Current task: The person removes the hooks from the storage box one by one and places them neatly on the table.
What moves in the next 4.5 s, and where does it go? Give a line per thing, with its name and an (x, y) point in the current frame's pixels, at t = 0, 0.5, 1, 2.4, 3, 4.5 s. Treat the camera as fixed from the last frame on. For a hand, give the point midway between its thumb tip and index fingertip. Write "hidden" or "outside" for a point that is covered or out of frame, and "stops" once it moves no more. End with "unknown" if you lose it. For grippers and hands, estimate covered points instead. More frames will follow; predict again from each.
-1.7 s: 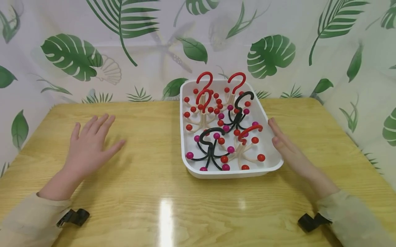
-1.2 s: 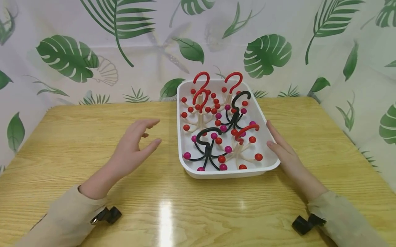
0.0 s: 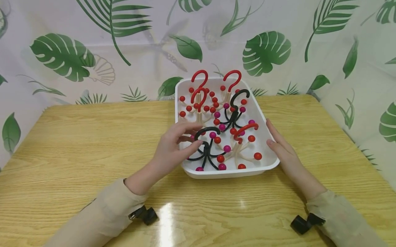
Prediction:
black hook with magenta balls: (207, 149) (206, 149) (207, 147) (180, 120) (153, 109) (125, 106)
left hand: (208, 133) (210, 134) (212, 129) (184, 94) (157, 84) (128, 87)

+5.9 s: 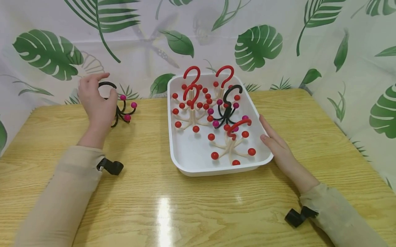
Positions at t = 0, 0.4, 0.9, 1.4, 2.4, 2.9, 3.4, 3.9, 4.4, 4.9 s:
left hand: (124, 84) (151, 86) (185, 94) (193, 97) (197, 96) (198, 95) (198, 95) (200, 95) (200, 93) (200, 90)

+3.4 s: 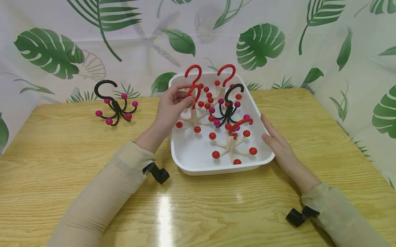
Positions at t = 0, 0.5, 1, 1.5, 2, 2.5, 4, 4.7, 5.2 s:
red and beige hook with red balls: (194, 112) (194, 113) (193, 111) (193, 109) (189, 105) (178, 100) (148, 96) (150, 102) (150, 103)
left hand: (199, 94) (201, 94) (201, 92) (201, 88) (196, 83) (189, 78) (156, 73) (159, 82) (158, 84)

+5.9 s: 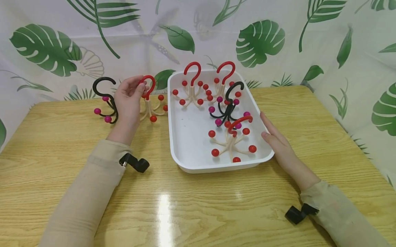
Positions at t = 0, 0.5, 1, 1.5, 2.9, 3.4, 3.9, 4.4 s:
left hand: (155, 83) (153, 85) (154, 85) (150, 78) (184, 69) (185, 62) (192, 63) (194, 71)

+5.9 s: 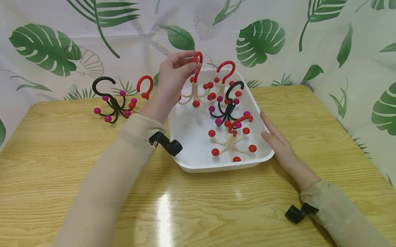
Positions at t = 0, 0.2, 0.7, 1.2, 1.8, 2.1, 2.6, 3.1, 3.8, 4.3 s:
red and beige hook with red balls: (195, 84) (193, 84) (178, 92) (162, 105) (138, 123) (129, 126) (115, 124) (106, 121) (110, 125) (110, 126)
left hand: (202, 63) (200, 61) (185, 68) (165, 79) (141, 99) (132, 102) (117, 101) (108, 99) (112, 104) (111, 106)

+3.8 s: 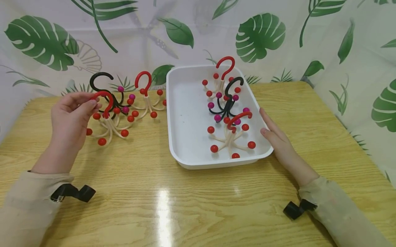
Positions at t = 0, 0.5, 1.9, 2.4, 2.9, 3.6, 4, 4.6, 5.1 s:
left hand: (110, 100) (109, 101) (177, 87) (210, 101) (229, 117) (236, 124) (239, 124) (237, 117) (231, 108)

